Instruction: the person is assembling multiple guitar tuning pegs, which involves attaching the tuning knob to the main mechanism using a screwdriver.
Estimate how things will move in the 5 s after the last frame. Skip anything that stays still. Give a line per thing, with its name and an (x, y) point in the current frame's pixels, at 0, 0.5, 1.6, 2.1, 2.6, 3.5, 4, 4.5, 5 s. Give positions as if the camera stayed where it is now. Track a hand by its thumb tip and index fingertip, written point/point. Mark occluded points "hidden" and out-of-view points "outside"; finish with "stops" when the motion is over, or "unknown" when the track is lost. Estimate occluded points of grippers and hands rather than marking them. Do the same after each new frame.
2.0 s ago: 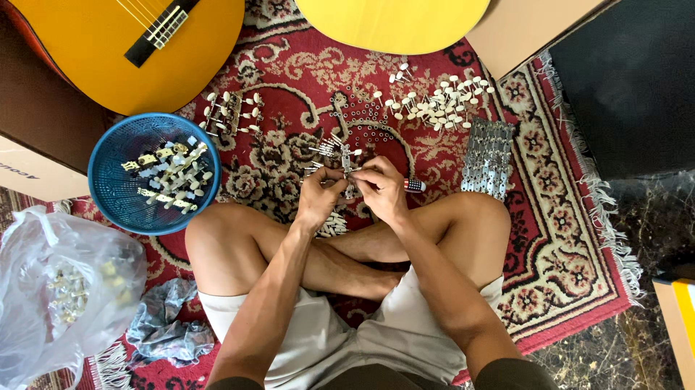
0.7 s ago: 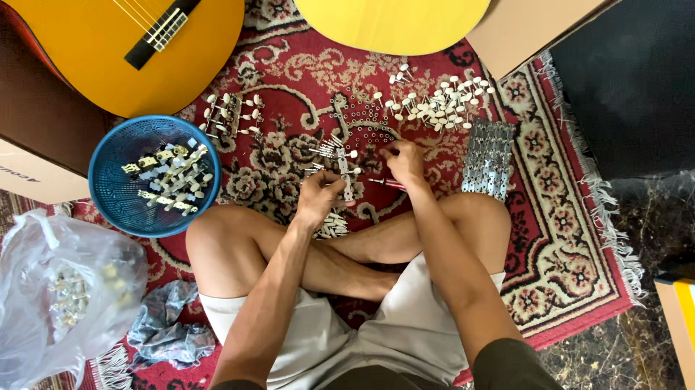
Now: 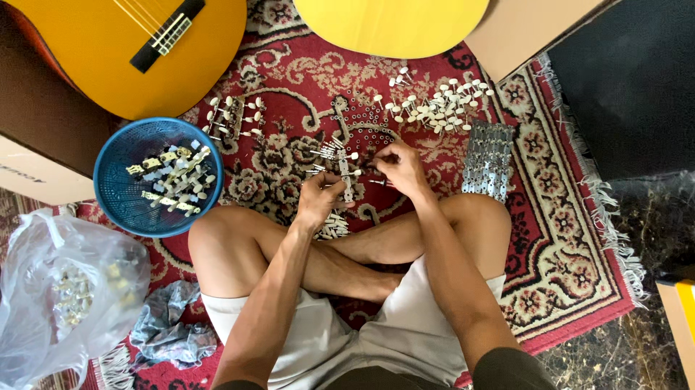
stars-and-stripes handled screwdriver: (391, 184) (391, 184) (399, 163) (362, 167) (352, 168) (352, 169) (361, 161) (366, 162) (369, 160)
right hand: (375, 165)/(375, 160) (356, 183)/(356, 181) (403, 172)/(408, 155) (383, 176)/(393, 144) (371, 179)/(379, 146) (366, 180)/(372, 147) (357, 176)/(343, 154) (361, 173)/(356, 153) (358, 175)/(355, 153)

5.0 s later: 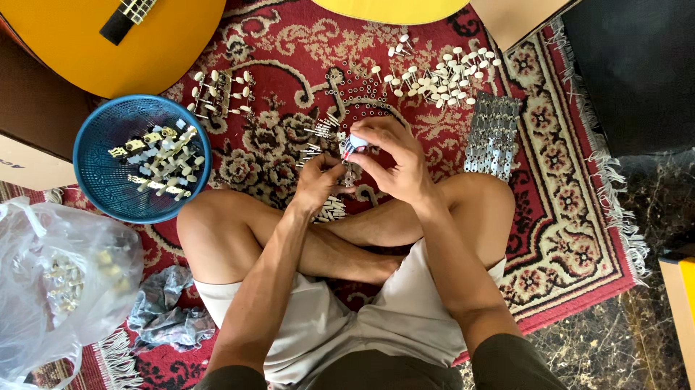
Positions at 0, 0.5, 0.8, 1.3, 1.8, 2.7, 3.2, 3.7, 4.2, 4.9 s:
stars-and-stripes handled screwdriver: (352, 145) (353, 146) (353, 146) (354, 149) (358, 155) (355, 159) (357, 160) stops
metal tuner plate with cream knobs: (347, 165) (348, 165) (347, 165) (347, 165) (324, 142) stops
left hand: (348, 167)/(346, 166) (347, 169)/(346, 166) (346, 170)/(345, 166) (348, 167)/(346, 165) (318, 151)/(314, 149) (319, 150)/(315, 151) (321, 151)/(317, 152) (321, 152)/(317, 152) (321, 151)/(317, 151) (324, 151)/(324, 150)
right hand: (353, 155)/(350, 131) (361, 150)/(349, 127) (359, 153)/(348, 130) (354, 156)/(349, 136) (364, 157)/(361, 148) (352, 169)/(358, 153) (357, 170)/(362, 155) (356, 166)/(361, 161) (353, 168)/(360, 160) (360, 167)/(361, 153)

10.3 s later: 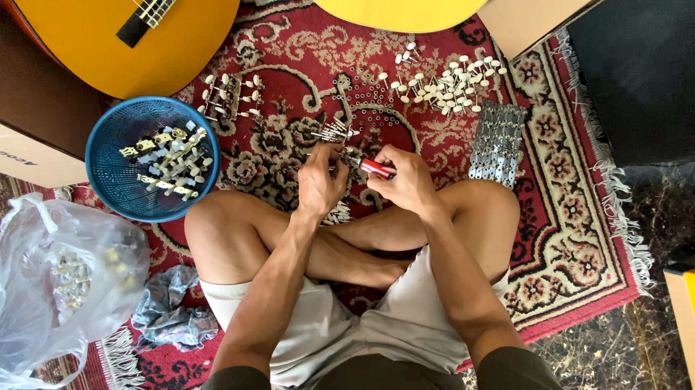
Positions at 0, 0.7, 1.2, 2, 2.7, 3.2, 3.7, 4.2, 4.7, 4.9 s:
stars-and-stripes handled screwdriver: (371, 167) (372, 167) (372, 167) (372, 167) (373, 168) (372, 167) (373, 167) (372, 167) (396, 147) (388, 152)
left hand: (339, 163)/(340, 157) (339, 164)/(338, 160) (338, 163)/(339, 161) (338, 164)/(340, 157) (339, 164)/(341, 157) (340, 165)/(340, 158) (339, 164)/(339, 159) (339, 164)/(339, 153) (341, 159)/(334, 142) (337, 155)/(337, 140)
right hand: (372, 177)/(378, 167) (374, 176)/(380, 163) (371, 176)/(376, 165) (372, 177)/(378, 168) (374, 178)/(380, 164) (371, 176)/(378, 168) (370, 176)/(378, 170) (373, 179)/(376, 167) (398, 162)/(399, 148) (390, 166)/(392, 151)

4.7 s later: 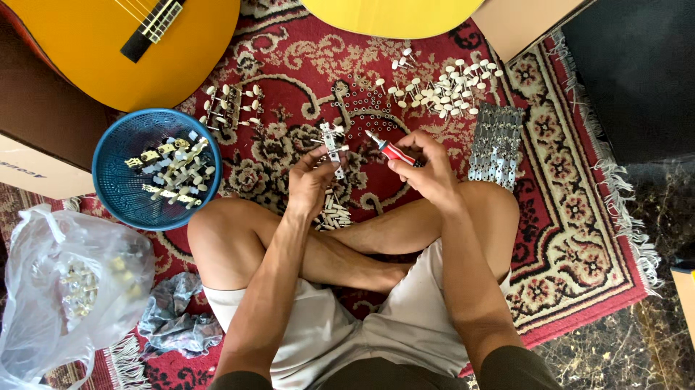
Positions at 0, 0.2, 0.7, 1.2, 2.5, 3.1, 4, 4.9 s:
stars-and-stripes handled screwdriver: (392, 151) (384, 156) (371, 165) (362, 168) (357, 176) (351, 173) (426, 205) (403, 166)
metal tuner plate with cream knobs: (332, 151) (328, 153) (327, 140) (330, 140) (327, 153) (328, 153) (315, 146) (353, 151)
left hand: (338, 164)/(332, 148) (334, 161)/(334, 145) (331, 152)/(333, 146) (331, 156)/(332, 145) (324, 172)/(331, 150) (324, 170)/(332, 151) (318, 152)/(318, 146) (355, 162)/(363, 154)
right hand: (394, 166)/(395, 151) (387, 170)/(388, 154) (369, 175)/(370, 157) (361, 174)/(354, 158) (351, 179)/(345, 164) (351, 179)/(351, 166) (383, 222)/(397, 238) (381, 172)/(383, 157)

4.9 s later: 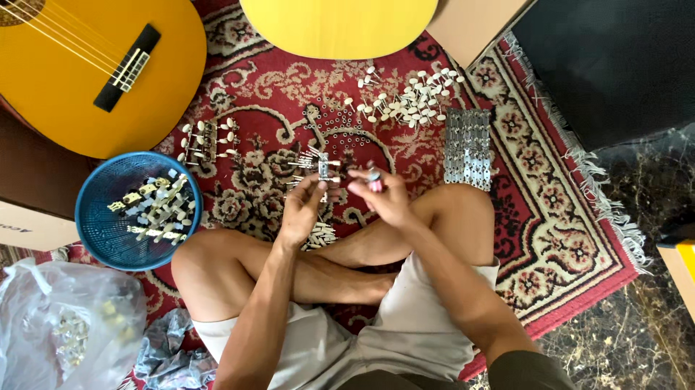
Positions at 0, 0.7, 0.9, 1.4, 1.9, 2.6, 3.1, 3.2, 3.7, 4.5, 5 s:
stars-and-stripes handled screwdriver: (375, 180) (370, 183) (371, 183) (368, 181) (367, 183) (369, 182) (379, 173) (382, 171) (402, 153) (367, 177) (341, 194)
metal tuner plate with cream knobs: (324, 172) (339, 180) (340, 182) (342, 182) (341, 190) (344, 192) (357, 179) (360, 176) (381, 155) (318, 168) (317, 168)
left hand: (327, 182)/(334, 174) (337, 191)/(343, 177) (340, 193)/(345, 177) (342, 193)/(344, 183) (343, 196)/(340, 187) (341, 199)/(343, 191) (335, 190)/(339, 202) (331, 188)/(335, 200) (318, 183)/(324, 191) (327, 183)/(322, 170) (320, 181)/(317, 168)
right hand: (354, 189)/(355, 174) (349, 189)/(348, 184) (351, 185)/(351, 192) (349, 185)/(351, 190) (349, 189)/(352, 192) (351, 188)/(354, 191) (360, 176)/(366, 181) (364, 172)/(369, 178) (387, 151)/(389, 157) (363, 185)/(359, 169) (341, 201)/(332, 186)

